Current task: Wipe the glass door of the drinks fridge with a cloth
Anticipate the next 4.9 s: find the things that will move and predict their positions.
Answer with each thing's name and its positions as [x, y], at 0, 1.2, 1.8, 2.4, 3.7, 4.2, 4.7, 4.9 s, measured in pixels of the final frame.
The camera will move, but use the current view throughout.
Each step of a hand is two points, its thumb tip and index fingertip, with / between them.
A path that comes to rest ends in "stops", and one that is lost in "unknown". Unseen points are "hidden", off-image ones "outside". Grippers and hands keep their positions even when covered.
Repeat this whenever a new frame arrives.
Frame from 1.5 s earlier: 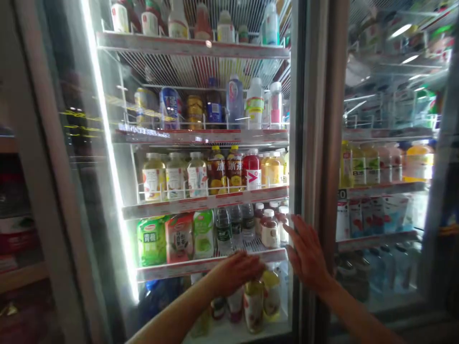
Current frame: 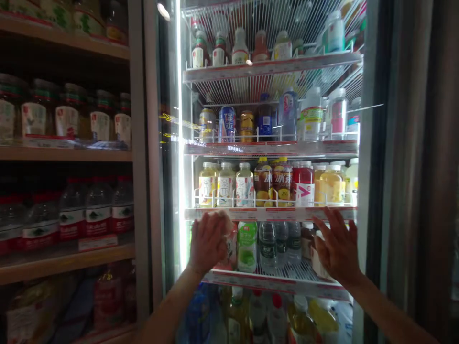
small beige cloth: [222, 224] [178, 192] [186, 164] [194, 140] [203, 128] [190, 112] [279, 102] [200, 93]
left hand: [224, 240]/[226, 223] [198, 193]/[180, 182] [204, 170]/[186, 159] [216, 149]/[201, 133] [225, 137]/[212, 120] [206, 118]/[190, 102] [290, 119]/[295, 99] [216, 95]/[202, 79]
right hand: [316, 236]/[314, 218] [314, 235]/[313, 216] [315, 237]/[313, 218] [299, 188]/[302, 166] [307, 186]/[313, 162] [330, 148]/[340, 122] [346, 144]/[361, 113] [357, 138]/[369, 108]

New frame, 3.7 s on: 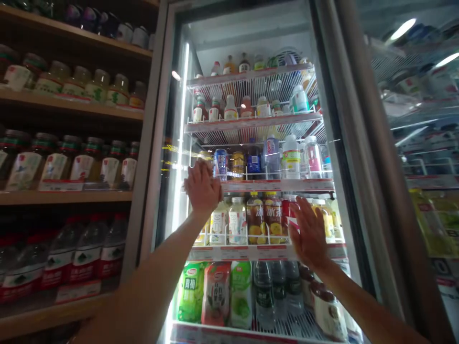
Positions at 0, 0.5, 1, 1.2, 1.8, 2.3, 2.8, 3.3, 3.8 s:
small beige cloth: [199, 172] [189, 159] [262, 151] [198, 145] [194, 143] [210, 143] [260, 160] [249, 157] [241, 165]
left hand: [218, 179]/[207, 165] [202, 164]/[189, 151] [272, 164]/[274, 148] [211, 146]/[200, 135] [209, 147]/[197, 136] [224, 154]/[215, 140] [269, 173]/[266, 155] [259, 171]/[252, 154] [258, 179]/[247, 161]
right hand: [292, 224]/[292, 203] [307, 190]/[309, 169] [318, 187]/[322, 164] [325, 183]/[328, 161] [315, 174]/[317, 154] [314, 176]/[312, 158] [288, 176]/[285, 159] [302, 181]/[299, 162] [304, 184]/[303, 165]

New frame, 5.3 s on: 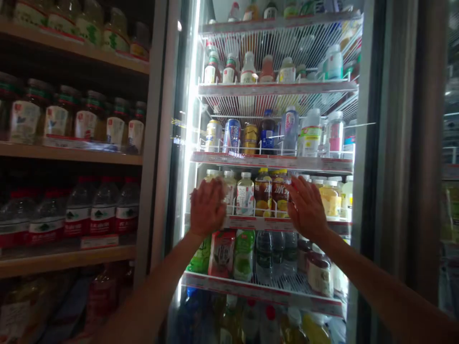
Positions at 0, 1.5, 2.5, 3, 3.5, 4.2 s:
small beige cloth: [213, 191] [261, 265] [220, 223] [286, 214] [325, 207] [332, 138]
left hand: [224, 206]/[221, 187] [259, 279]/[268, 264] [229, 241]/[227, 224] [287, 235]/[291, 216] [327, 225]/[336, 205] [346, 163]/[349, 142]
right hand: [286, 203]/[283, 184] [296, 264]/[289, 243] [327, 276]/[327, 252] [355, 290]/[356, 264] [383, 300]/[389, 273] [409, 283]/[417, 257]

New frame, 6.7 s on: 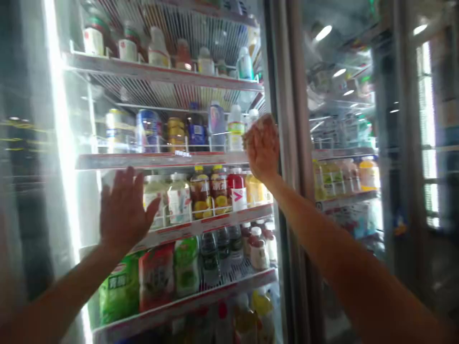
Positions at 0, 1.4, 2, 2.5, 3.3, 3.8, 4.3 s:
small beige cloth: [261, 129] [234, 192] [210, 153] [147, 164] [170, 331] [272, 270] [283, 292]
left hand: [160, 196]/[143, 167] [153, 250]/[144, 226] [126, 292]/[129, 263] [89, 334]/[106, 302] outside/[71, 325] [180, 287]/[176, 264] [180, 307]/[179, 282]
right hand: [243, 151]/[248, 134] [233, 220]/[223, 204] [205, 189]/[197, 170] [140, 202]/[126, 183] [187, 323]/[163, 323] [266, 276]/[261, 261] [279, 304]/[275, 288]

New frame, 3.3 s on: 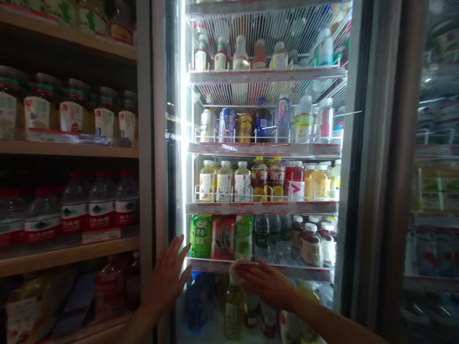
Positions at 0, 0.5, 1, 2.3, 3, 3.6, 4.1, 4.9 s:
small beige cloth: [240, 272] [333, 262] [342, 288] [278, 244] [347, 218] [352, 181] [311, 173] [349, 153]
left hand: [187, 261]/[190, 242] [248, 246]/[250, 226] [247, 260]/[250, 241] [244, 262]/[244, 242] [263, 249]/[262, 228] [261, 227]/[258, 206] [251, 209]/[247, 190] [248, 210]/[246, 190]
right hand: [251, 273]/[236, 265] [324, 267]/[323, 249] [335, 298]/[334, 281] [288, 261]/[275, 252] [331, 234]/[339, 218] [327, 200]/[336, 182] [303, 195]/[301, 177] [323, 172]/[327, 153]

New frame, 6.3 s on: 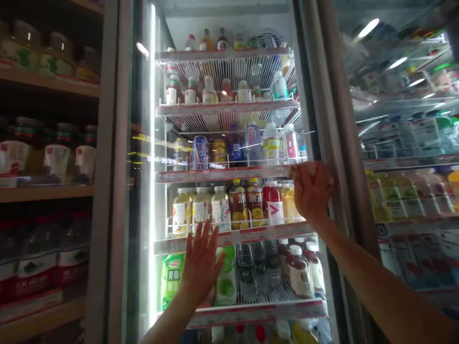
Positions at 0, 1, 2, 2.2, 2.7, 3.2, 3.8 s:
small beige cloth: [307, 173] [303, 192] [299, 168] [267, 232] [319, 251] [243, 259] [280, 206]
left hand: [222, 250]/[218, 227] [221, 250]/[218, 227] [220, 251]/[217, 229] [222, 251]/[217, 229] [223, 252]/[218, 230] [218, 256]/[215, 233] [279, 215]/[274, 196]
right hand: [289, 188]/[292, 173] [301, 191]/[303, 181] [289, 186]/[287, 170] [275, 234]/[262, 221] [313, 253]/[311, 234] [253, 257]/[235, 245] [277, 225]/[290, 202]

